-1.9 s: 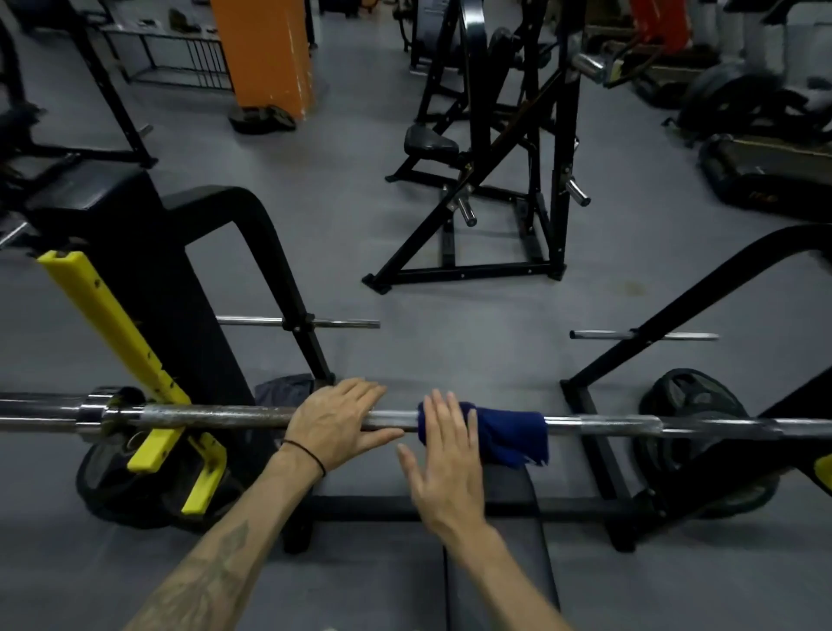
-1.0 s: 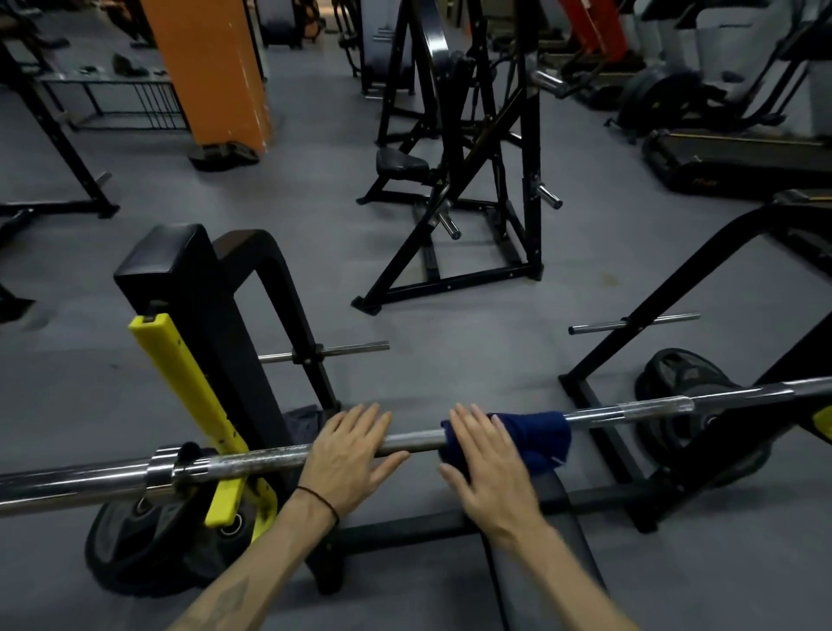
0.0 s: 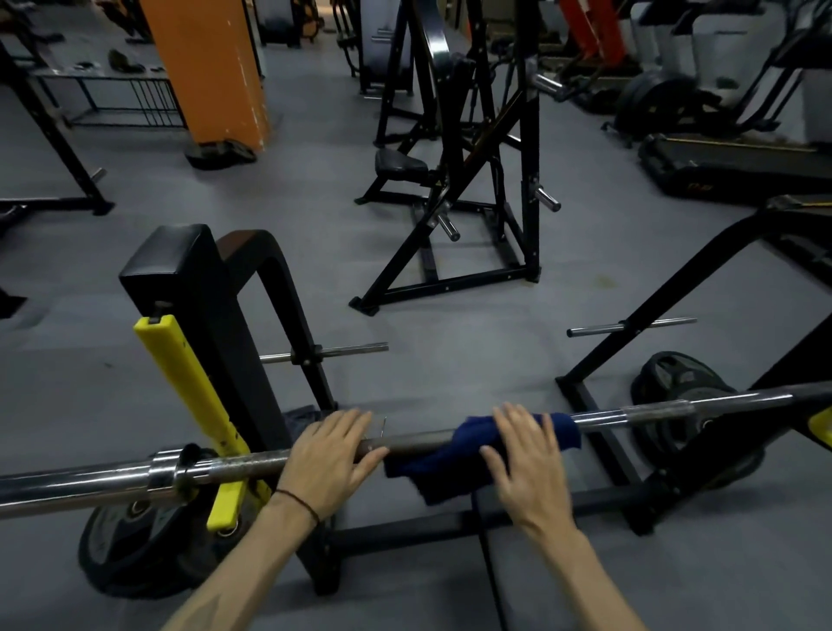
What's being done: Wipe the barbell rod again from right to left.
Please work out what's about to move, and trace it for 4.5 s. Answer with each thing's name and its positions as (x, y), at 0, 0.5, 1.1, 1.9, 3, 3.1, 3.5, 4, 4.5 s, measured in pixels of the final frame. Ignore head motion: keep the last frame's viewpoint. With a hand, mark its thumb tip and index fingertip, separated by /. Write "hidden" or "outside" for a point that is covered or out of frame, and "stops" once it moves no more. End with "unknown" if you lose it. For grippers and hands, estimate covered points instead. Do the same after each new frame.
blue cloth: (468, 455) (492, 453) (502, 452) (557, 438) (475, 458) (504, 453) (531, 444) (515, 440) (481, 450)
left hand: (381, 445)/(363, 423) (381, 441)/(364, 408) (383, 453)/(366, 420) (402, 434)/(367, 461) (384, 438)/(364, 400) (385, 438)/(364, 402) (382, 440)/(363, 406) (381, 439)/(361, 403) (383, 459)/(371, 426)
right hand: (486, 439)/(499, 410) (480, 424)/(505, 408) (406, 450)/(436, 415) (486, 416)/(509, 412) (483, 439)/(503, 405) (461, 436)/(489, 408) (468, 433)/(495, 405) (427, 452)/(447, 412) (465, 448)/(475, 409)

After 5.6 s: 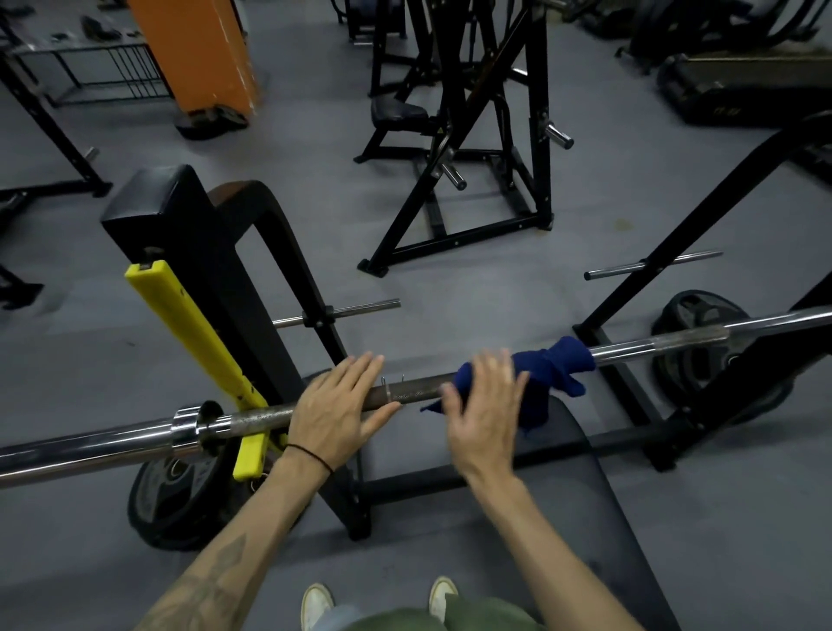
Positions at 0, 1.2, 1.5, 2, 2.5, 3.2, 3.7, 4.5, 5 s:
blue cloth: (529, 377) (501, 380) (464, 402) (477, 395) (532, 380) (429, 407) (443, 394) (441, 406) (469, 389)
steel barbell: (416, 389) (411, 388) (409, 389) (396, 393) (394, 396) (368, 397) stops
left hand: (392, 400)/(373, 357) (393, 399)/(371, 360) (392, 401)/(373, 363) (365, 409)/(350, 394) (372, 413)/(360, 404) (349, 412)/(342, 370) (348, 417)/(341, 383) (357, 407)/(334, 397) (344, 419)/(341, 387)
right hand: (451, 377)/(478, 353) (475, 369)/(498, 348) (482, 380)/(494, 348) (485, 370)/(508, 352) (465, 367)/(489, 358) (445, 385)/(467, 354) (437, 382)/(474, 354) (451, 383)/(478, 353) (433, 379)/(468, 354)

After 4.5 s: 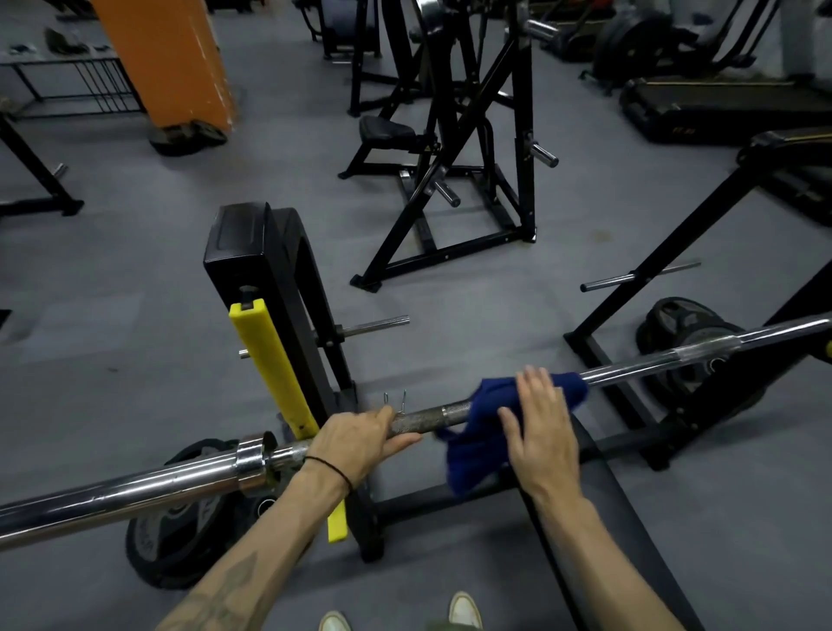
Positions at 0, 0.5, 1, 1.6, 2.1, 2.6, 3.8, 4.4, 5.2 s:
blue cloth: (494, 425) (521, 408) (522, 396) (459, 419) (457, 434) (483, 420) (472, 430) (513, 416) (535, 411)
steel barbell: (424, 420) (421, 421) (425, 420) (413, 424) (403, 424) (411, 419) stops
left hand: (419, 432)/(386, 422) (406, 444)/(393, 412) (398, 444)/(391, 401) (397, 442)/(389, 401) (393, 442)/(386, 407) (396, 438)/(382, 409) stops
right hand: (505, 403)/(523, 372) (488, 400)/(513, 374) (434, 422)/(467, 386) (469, 415)/(487, 382) (480, 406)/(501, 377) (463, 402)/(490, 378) (487, 416)/(500, 379) (430, 437)/(454, 390) (455, 412)/(487, 381)

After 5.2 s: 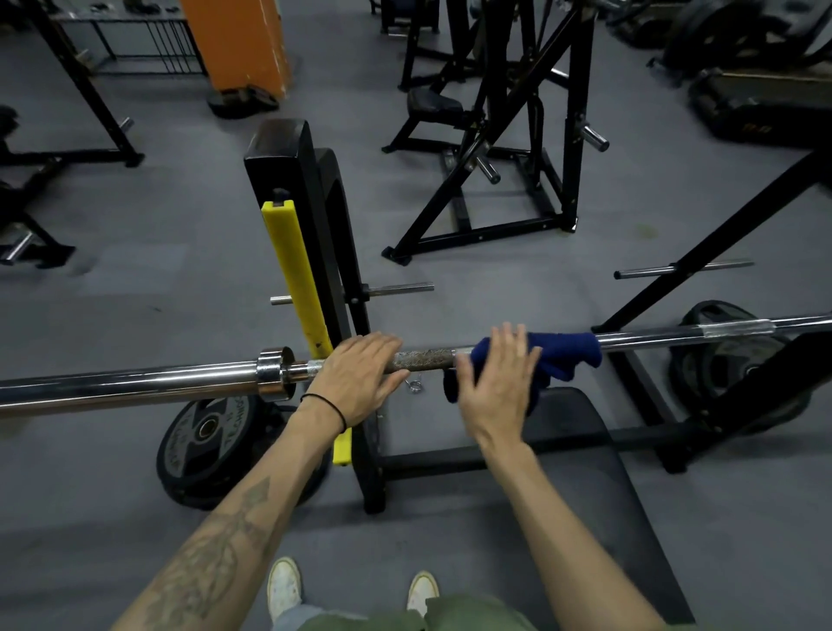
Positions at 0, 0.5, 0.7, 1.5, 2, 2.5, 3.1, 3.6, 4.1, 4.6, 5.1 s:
blue cloth: (541, 359) (520, 362) (484, 379) (484, 378) (479, 376) (463, 373) (473, 367) (509, 362) (468, 366) (438, 372) (416, 363)
steel barbell: (421, 359) (416, 360) (418, 361) (417, 361) (431, 361) (405, 361) (402, 361) (401, 363) (381, 363) (345, 368) (319, 367)
left hand: (406, 370)/(397, 342) (404, 370)/(396, 341) (403, 369)/(396, 340) (415, 366)/(386, 358) (419, 360)/(388, 359) (369, 394)/(376, 348) (380, 391)/(375, 346) (375, 396)/(370, 349) (360, 402)/(355, 354) (341, 413)/(338, 363) (298, 386)/(292, 350)
right hand: (462, 350)/(498, 330) (436, 374)/(463, 333) (505, 360)/(528, 330) (499, 359)/(518, 330) (495, 354)/(513, 327) (479, 361)/(496, 333) (465, 359)/(493, 331) (441, 359)/(477, 332) (369, 365)/(407, 332) (332, 389)/(363, 346) (340, 383)/(367, 343)

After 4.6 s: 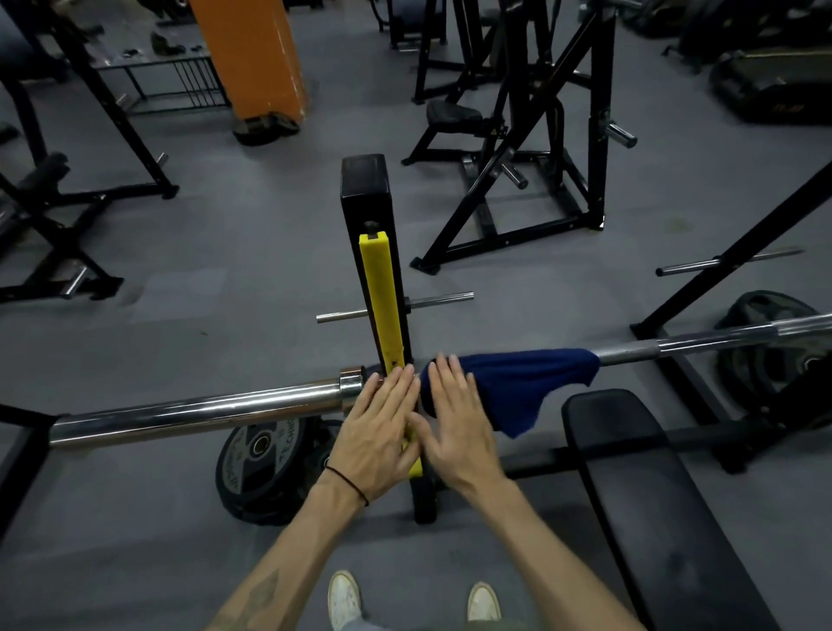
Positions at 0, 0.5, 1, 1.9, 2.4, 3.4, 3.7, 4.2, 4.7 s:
blue cloth: (515, 384) (491, 376) (452, 389) (471, 386) (452, 383) (466, 381) (451, 376) (362, 386) (337, 396)
steel barbell: (421, 384) (396, 384) (399, 386) (388, 387) (397, 385) (385, 386) (376, 388) (401, 379) (408, 377)
left hand: (421, 427)/(414, 378) (379, 403)/(369, 368) (378, 404)/(369, 382) (390, 402)/(365, 392) (390, 396)/(372, 352) (333, 381)/(325, 375) (296, 374)/(289, 388) (261, 376)/(256, 394) (245, 382)/(244, 399)
right hand: (415, 405)/(436, 361) (419, 398)/(438, 358) (450, 387)/(470, 352) (384, 409)/(409, 363) (446, 382)/(466, 350) (392, 399)/(422, 363) (406, 385)/(413, 372) (289, 406)/(305, 373) (298, 399)/(329, 367)

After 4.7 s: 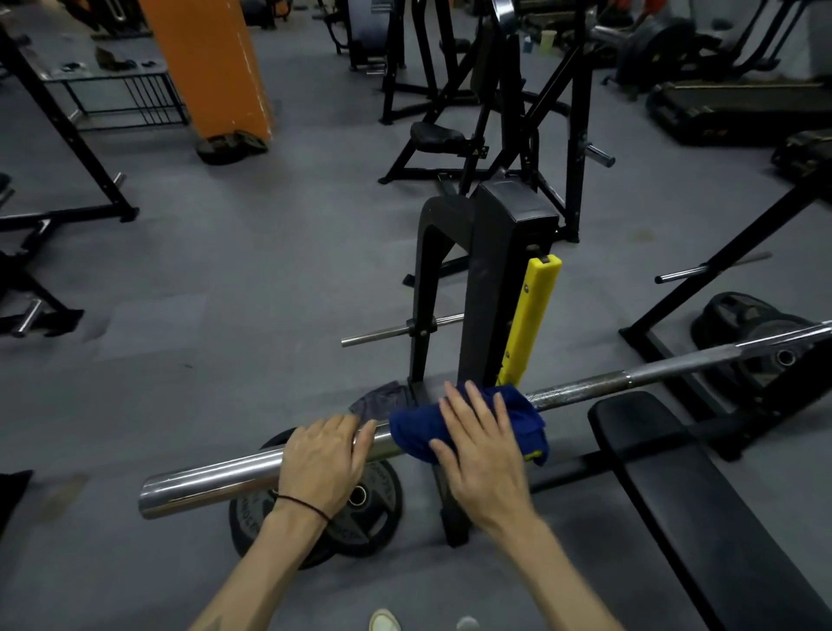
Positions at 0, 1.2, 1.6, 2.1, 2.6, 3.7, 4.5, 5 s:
blue cloth: (468, 424) (398, 456) (406, 436) (416, 441) (427, 457) (418, 441) (408, 436) (418, 449)
steel barbell: (541, 398) (503, 411) (499, 412) (500, 412) (494, 414) (487, 413) (484, 418) (478, 417)
left hand: (369, 418)/(352, 437) (323, 437)/(317, 447) (323, 424)/(310, 459) (329, 414)/(314, 453) (310, 475)/(295, 436) (310, 462)/(298, 431) (297, 463)/(279, 436) (295, 458)/(277, 427)
right hand: (434, 431)/(446, 394) (409, 446)/(438, 401) (386, 467)/(401, 411) (390, 449)/(420, 401) (327, 486)/(359, 422) (357, 474)/(378, 413) (391, 446)/(418, 397) (330, 476)/(359, 416)

